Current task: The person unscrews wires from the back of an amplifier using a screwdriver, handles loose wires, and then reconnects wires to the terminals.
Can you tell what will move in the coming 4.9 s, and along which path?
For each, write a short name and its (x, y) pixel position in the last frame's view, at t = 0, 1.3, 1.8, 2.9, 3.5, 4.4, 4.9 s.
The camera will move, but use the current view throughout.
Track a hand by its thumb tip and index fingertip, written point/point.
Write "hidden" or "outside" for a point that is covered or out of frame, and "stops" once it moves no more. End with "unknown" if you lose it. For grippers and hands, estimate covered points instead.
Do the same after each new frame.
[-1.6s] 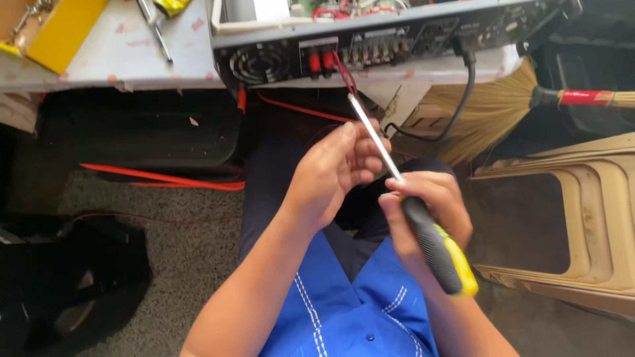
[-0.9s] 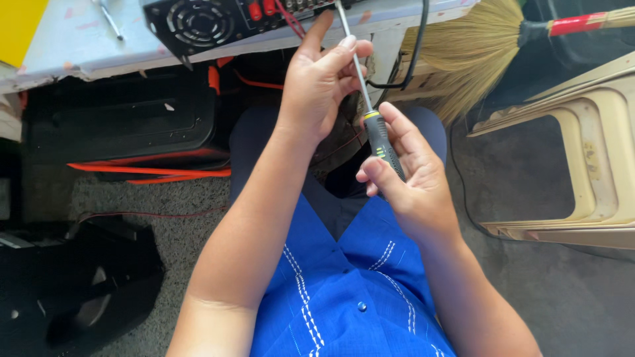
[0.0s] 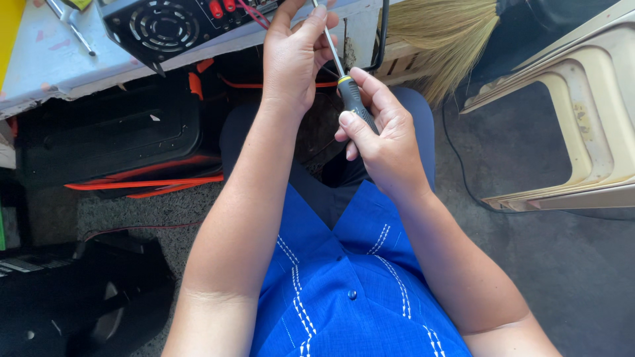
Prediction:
left hand: (322, 7)/outside (326, 5)/outside (325, 1)/outside outside/(328, 6) outside outside outside
right hand: (342, 116)/(352, 70) (350, 111)/(356, 67) (361, 101)/(351, 73) (327, 59)/(328, 65) (320, 47)/(337, 61) (322, 52)/(327, 55) (318, 54)/(330, 59)

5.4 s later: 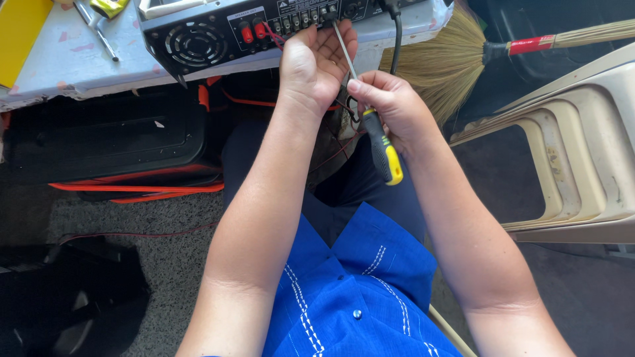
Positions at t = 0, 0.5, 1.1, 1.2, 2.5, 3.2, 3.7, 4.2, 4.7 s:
screwdriver with black and yellow handle: (367, 109) (374, 106) (367, 111) (367, 110) (366, 111) (373, 104) (367, 105) (378, 121) (303, 137)
left hand: (314, 26)/(338, 21) (327, 24)/(339, 22) (331, 31)/(344, 29) (332, 30)/(343, 28) (331, 35)/(336, 37) (332, 30)/(335, 34) (334, 28)/(332, 34) (328, 28)/(338, 26) (275, 90)/(313, 99)
right hand: (349, 84)/(352, 90) (355, 72)/(343, 82) (342, 77)/(342, 81) (337, 81)/(351, 85) (331, 70)/(339, 76) (347, 64)/(337, 68) (334, 66)/(341, 61) (332, 74)/(345, 79) (282, 82)/(279, 88)

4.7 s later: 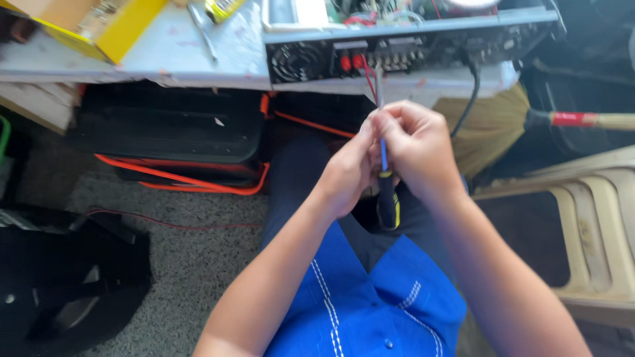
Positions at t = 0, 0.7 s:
screwdriver with black and yellow handle: (384, 167) (245, 176)
left hand: (372, 122)/(401, 135) (233, 155)/(262, 147)
right hand: (377, 115)/(371, 120) (271, 162)/(264, 149)

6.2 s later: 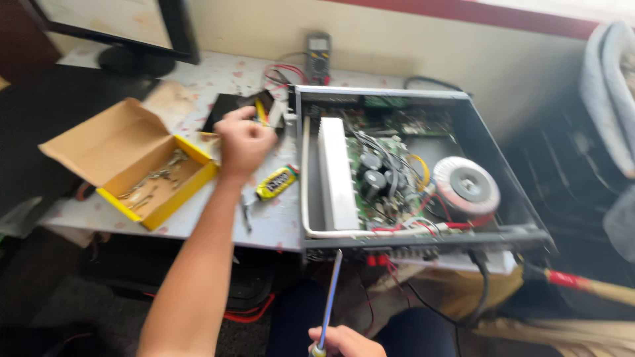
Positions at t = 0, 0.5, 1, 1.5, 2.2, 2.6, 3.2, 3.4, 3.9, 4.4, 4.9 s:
screwdriver with black and yellow handle: (319, 342) outside outside outside outside outside outside outside outside outside outside
metal tweezers: (272, 117) (399, 352) outside outside hidden hidden (444, 291) (443, 295) (444, 290) hidden hidden
left hand: (265, 134)/(263, 141) outside outside outside outside outside outside outside outside outside outside
right hand: outside/(314, 334) outside outside outside (468, 303)/(460, 287) (464, 295)/(459, 296) (444, 296)/(449, 297) (444, 301)/(445, 296) (442, 286)/(448, 305) (447, 289)/(456, 313) (443, 288)/(444, 295)

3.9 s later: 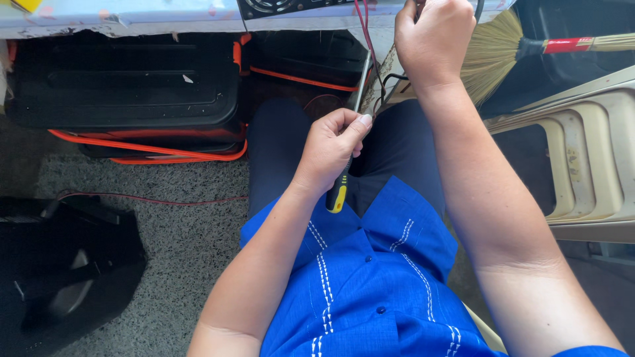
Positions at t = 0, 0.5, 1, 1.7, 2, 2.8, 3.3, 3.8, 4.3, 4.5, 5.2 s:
screwdriver with black and yellow handle: (350, 137) (348, 138) (358, 131) (378, 121) (365, 133) (348, 138) (342, 137) (348, 131) (345, 136) (349, 138) (345, 146)
metal tweezers: (418, 6) hidden hidden (431, 19) outside outside outside (390, 15) (378, 3) (379, 8) (371, 11)
left hand: (369, 118)/(368, 130) (367, 119)/(366, 131) (375, 108)/(374, 122) (392, 91)/(389, 98) (379, 108)/(378, 114) (365, 114)/(366, 120) (358, 114)/(359, 120) (363, 122)/(362, 120) stops
right hand: (416, 2)/(423, 25) (422, 4)/(432, 24) outside/(417, 9) (413, 16)/(422, 6) outside outside outside (383, 4)/outside outside outside outside

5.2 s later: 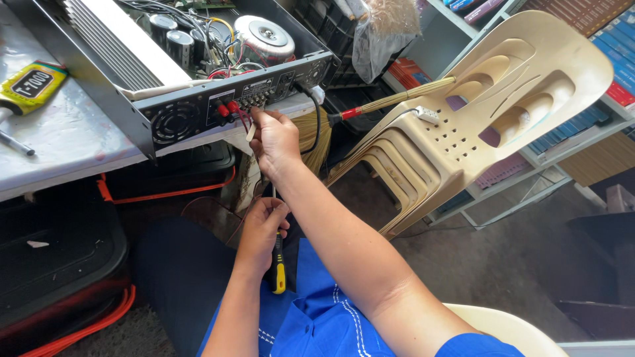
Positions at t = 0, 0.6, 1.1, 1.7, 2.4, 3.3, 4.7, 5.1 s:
screwdriver with black and yellow handle: (277, 233) (276, 231) (276, 231) (275, 232) (274, 235) (271, 235) (262, 201) (279, 189)
left hand: (286, 205)/(283, 205) (286, 207)/(282, 207) (286, 207)/(283, 208) (285, 209)/(281, 210) (284, 212)/(281, 213) (279, 215)/(278, 215) (262, 170)/(269, 176) (262, 136)/(276, 153)
right hand: (252, 108)/(262, 113) (254, 99)/(263, 109) (252, 101)/(260, 110) (254, 97)/(260, 107) (262, 100)/(260, 109) (270, 108)/(267, 114) (262, 102)/(263, 109) (262, 102)/(260, 123)

